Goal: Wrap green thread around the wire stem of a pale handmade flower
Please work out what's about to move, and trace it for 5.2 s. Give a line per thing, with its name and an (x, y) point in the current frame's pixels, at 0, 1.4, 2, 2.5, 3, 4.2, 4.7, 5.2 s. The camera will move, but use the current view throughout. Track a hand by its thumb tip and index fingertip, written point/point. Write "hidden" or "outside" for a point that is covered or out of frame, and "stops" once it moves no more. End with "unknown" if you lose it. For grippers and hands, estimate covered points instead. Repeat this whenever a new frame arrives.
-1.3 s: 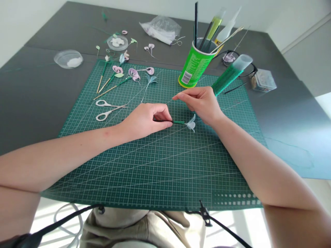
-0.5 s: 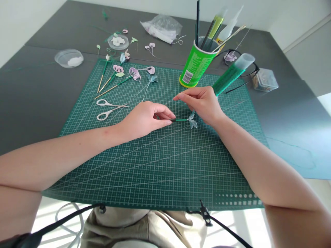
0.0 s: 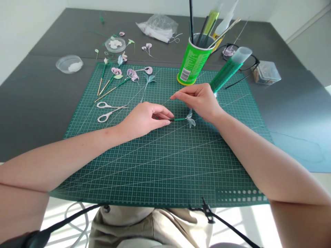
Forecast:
pale blue handmade flower on a green-wrapped stem: (181, 119) (181, 121) (182, 122) (182, 124) (182, 123) (180, 126) (181, 127) (183, 122)
left hand: (171, 124)/(173, 120) (172, 125)/(169, 124) (172, 125)/(169, 125) (172, 125)/(170, 125) (171, 124)/(169, 124) (173, 130)/(168, 130) (171, 128)/(170, 128) (172, 121)/(172, 122)

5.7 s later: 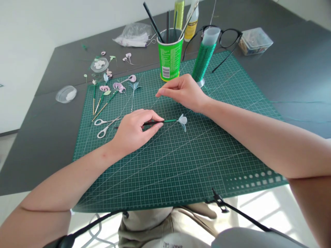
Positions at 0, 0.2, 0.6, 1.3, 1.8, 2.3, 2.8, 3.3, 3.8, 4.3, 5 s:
pale blue handmade flower on a green-wrapped stem: (171, 121) (171, 123) (160, 100) (156, 105) (170, 121) (169, 119) (168, 116) (150, 89) (151, 94) (146, 91) (164, 111)
thin green thread: (159, 105) (159, 104) (158, 108) (156, 117) (155, 105) (157, 105) (158, 105) (151, 104) (160, 88) (158, 94) (153, 105)
left hand: (161, 123)/(161, 124) (161, 124)/(161, 126) (152, 109)/(153, 107) (148, 109)/(151, 115) (161, 122)/(163, 128) (161, 122)/(162, 126) (159, 120)/(160, 122) (145, 99)/(146, 96) (149, 103)/(149, 102) (146, 98)/(146, 98) (156, 117)/(160, 116)
right hand: (157, 92)/(157, 98) (157, 91)/(157, 97) (160, 92)/(162, 98) (159, 116)/(160, 120) (154, 92)/(156, 99) (156, 90)/(157, 97) (159, 92)/(158, 97) (156, 103)/(159, 107) (169, 82)/(170, 82) (153, 99)/(147, 103) (152, 93)/(152, 102)

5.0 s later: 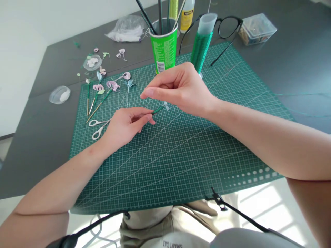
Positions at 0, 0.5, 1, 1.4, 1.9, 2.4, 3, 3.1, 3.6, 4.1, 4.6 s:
pale blue handmade flower on a green-wrapped stem: (159, 110) (164, 116) (163, 115) (162, 116) (167, 120) (167, 121) (167, 120) (167, 119) (155, 102) (159, 107) (157, 104)
thin green thread: (145, 103) (144, 111) (145, 109) (143, 111) (150, 107) (154, 110) (156, 112) (156, 112) hidden hidden hidden
left hand: (151, 116)/(156, 115) (156, 122)/(160, 126) (156, 119)/(159, 131) (158, 119)/(158, 132) (159, 125)/(162, 126) (159, 126)/(162, 125) (159, 125)/(158, 123) (159, 124)/(157, 122) (154, 113)/(155, 109) (158, 117)/(158, 116) (156, 114)/(156, 112)
right hand: (144, 91)/(144, 101) (141, 104)/(142, 109) (141, 101)/(143, 105) (140, 104)/(144, 110) (146, 96)/(152, 103) (150, 100)/(154, 104) (155, 104)/(157, 105) (155, 105)/(158, 106) (157, 92)/(163, 96) (148, 78)/(156, 103) (148, 69)/(159, 85)

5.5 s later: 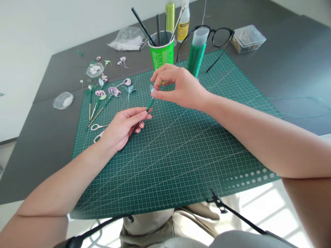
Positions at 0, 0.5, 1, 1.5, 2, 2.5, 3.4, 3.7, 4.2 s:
pale blue handmade flower on a green-wrapped stem: (151, 104) (152, 106) (154, 106) (165, 127) (162, 124) (159, 115) (153, 105) (148, 100) (141, 93)
left hand: (152, 114)/(151, 112) (155, 115)/(153, 114) (154, 115)/(154, 115) (159, 134)/(162, 131) (158, 131)/(161, 126) (155, 124)/(158, 120) (152, 114)/(152, 113) (148, 110)/(149, 108) (141, 103)/(145, 103)
right hand: (149, 93)/(161, 94) (151, 95)/(160, 96) (151, 72)/(154, 88) (151, 80)/(169, 120) (152, 78)/(170, 131) (160, 49)/(151, 97) (153, 65)/(150, 90) (163, 94)/(153, 99) (145, 103)/(151, 113)

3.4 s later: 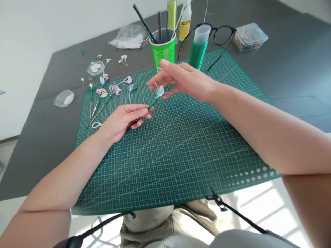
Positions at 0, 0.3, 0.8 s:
pale blue handmade flower on a green-wrapped stem: (154, 103) (149, 98) (142, 91)
left hand: (152, 112)/(153, 111) (149, 108)/(150, 106) (142, 101)/(146, 101)
right hand: (154, 63)/(151, 88) (164, 92)/(154, 97) (146, 101)/(152, 111)

